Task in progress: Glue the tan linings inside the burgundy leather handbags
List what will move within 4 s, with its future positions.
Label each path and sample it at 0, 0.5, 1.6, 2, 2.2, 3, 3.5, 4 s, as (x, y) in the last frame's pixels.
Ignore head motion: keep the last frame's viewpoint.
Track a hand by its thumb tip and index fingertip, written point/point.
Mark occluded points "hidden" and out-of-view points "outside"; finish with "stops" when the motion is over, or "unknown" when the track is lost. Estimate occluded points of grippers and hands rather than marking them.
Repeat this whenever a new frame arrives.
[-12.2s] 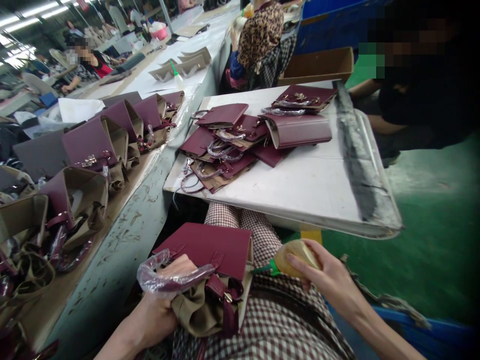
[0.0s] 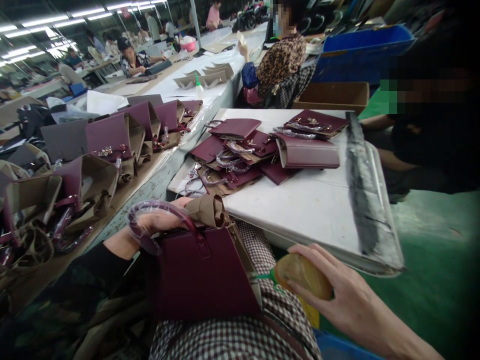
glue squeeze bottle with green nozzle: (301, 276) (316, 251) (291, 253) (295, 254) (307, 257) (297, 265) (292, 272) (293, 300)
burgundy handbag with tan lining: (203, 268) (198, 242) (212, 250) (212, 252) (211, 253) (214, 263) stops
left hand: (198, 229)/(208, 220) (195, 238)/(205, 237) (203, 255)/(208, 255) (204, 260)/(208, 261) (197, 263)/(202, 263) (199, 280)/(204, 282) (193, 282)/(203, 286) (195, 280)/(205, 281)
right hand: (289, 280)/(288, 255) (321, 250)/(315, 238) (286, 253)/(289, 237) (291, 254)/(293, 241) (309, 253)/(310, 245) (294, 261)/(297, 252) (289, 262)/(286, 263) (293, 286)/(282, 282)

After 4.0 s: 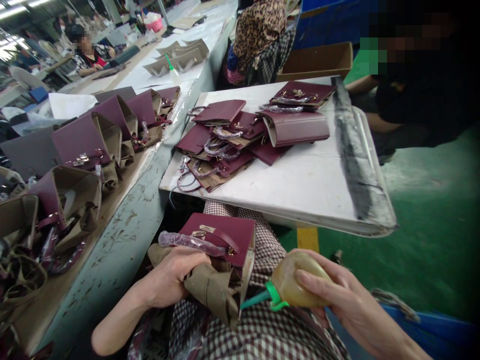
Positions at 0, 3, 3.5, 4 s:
burgundy handbag with tan lining: (215, 258) hidden (181, 259) (194, 230)

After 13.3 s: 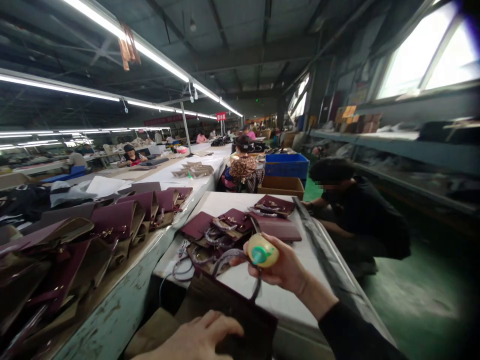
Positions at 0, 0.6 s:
glue squeeze bottle with green nozzle: (263, 250) (306, 300)
right hand: (263, 234)/(250, 251) (306, 284)/(286, 285)

